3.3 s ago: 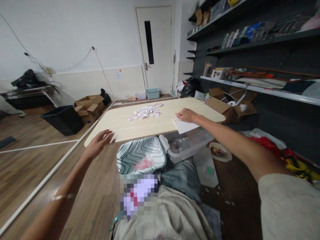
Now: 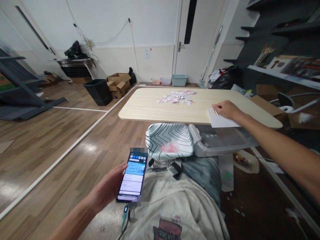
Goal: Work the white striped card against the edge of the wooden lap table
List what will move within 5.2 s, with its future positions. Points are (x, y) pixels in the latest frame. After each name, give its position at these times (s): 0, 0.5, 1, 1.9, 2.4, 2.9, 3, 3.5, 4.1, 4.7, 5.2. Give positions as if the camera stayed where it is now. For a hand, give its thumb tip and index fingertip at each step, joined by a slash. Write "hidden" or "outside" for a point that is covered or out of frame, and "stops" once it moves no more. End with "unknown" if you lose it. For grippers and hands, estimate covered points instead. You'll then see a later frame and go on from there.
smartphone with teal strap: (133, 176) (125, 168) (127, 143) (130, 100) (135, 103) (137, 106) (137, 106) (137, 107) (138, 108) (136, 108) (116, 139)
left hand: (127, 165)/(137, 164) (117, 161)/(128, 153) (126, 131)/(129, 135) (119, 91)/(133, 93) (134, 91)/(141, 94) (135, 93)/(142, 98) (136, 94)/(142, 98) (137, 97)/(143, 100) (133, 96)/(143, 99) (132, 100)/(141, 100) (107, 134)/(117, 127)

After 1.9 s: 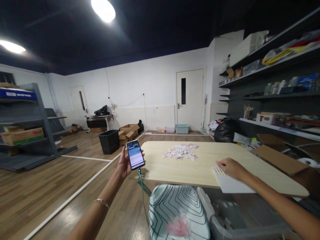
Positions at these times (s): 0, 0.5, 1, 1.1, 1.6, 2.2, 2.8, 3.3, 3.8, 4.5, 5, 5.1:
white striped card: (231, 182) (230, 182) (229, 179) (229, 180) (228, 179) (228, 179) (229, 178) (228, 178) (228, 177) (227, 176) stops
smartphone with teal strap: (135, 155) (140, 157) (141, 161) (141, 161) (142, 162) (142, 163) (140, 163) (112, 206) outside outside outside outside
left hand: (128, 146)/(139, 147) (140, 146)/(146, 149) (142, 148)/(147, 153) (142, 148)/(147, 153) (142, 151)/(148, 155) (139, 150)/(148, 153) (138, 155)/(146, 154) (103, 197)/(117, 187) (117, 225)/(140, 214) outside outside outside

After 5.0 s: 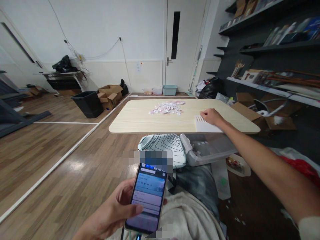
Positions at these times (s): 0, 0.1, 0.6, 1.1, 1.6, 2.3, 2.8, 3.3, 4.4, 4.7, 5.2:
smartphone with teal strap: (149, 195) (147, 197) (146, 204) (151, 199) (155, 192) (154, 191) (156, 189) (153, 198) (157, 188) (158, 188) (157, 191)
left hand: (146, 204)/(155, 186) (146, 192)/(154, 185) (142, 208)/(151, 194) (157, 181)/(157, 185) (159, 179)/(160, 177) (135, 213)/(145, 202) (156, 201)/(162, 192) (181, 189)/(182, 182) (154, 198)/(164, 188) (160, 196)/(166, 188) (166, 191)/(169, 182)

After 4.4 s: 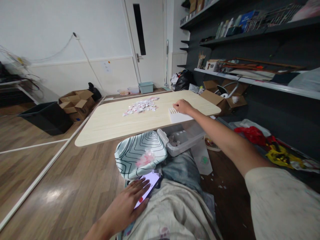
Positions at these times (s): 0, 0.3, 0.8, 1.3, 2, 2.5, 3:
left hand: (145, 198)/(153, 185) (150, 194)/(156, 184) (155, 187)/(158, 177) (157, 183)/(159, 176) (142, 192)/(149, 182) (132, 191)/(131, 196) (138, 193)/(132, 193)

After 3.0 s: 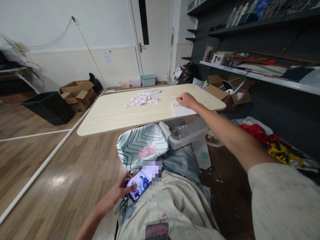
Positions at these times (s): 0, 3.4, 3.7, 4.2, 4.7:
white striped card: (182, 109) (179, 103) (178, 102) (177, 107) (195, 110)
right hand: (176, 100)/(180, 104) (175, 88)/(176, 93) (178, 88)/(179, 92) (171, 95)/(174, 99) (188, 98)/(190, 104)

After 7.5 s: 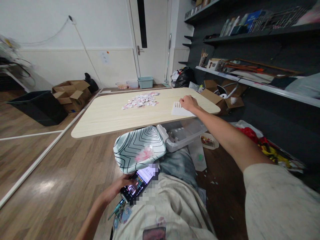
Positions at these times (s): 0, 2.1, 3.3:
white striped card: (182, 110) (172, 106) (170, 107)
right hand: (180, 99)/(181, 102) (175, 93)/(175, 96) (167, 97)/(169, 100)

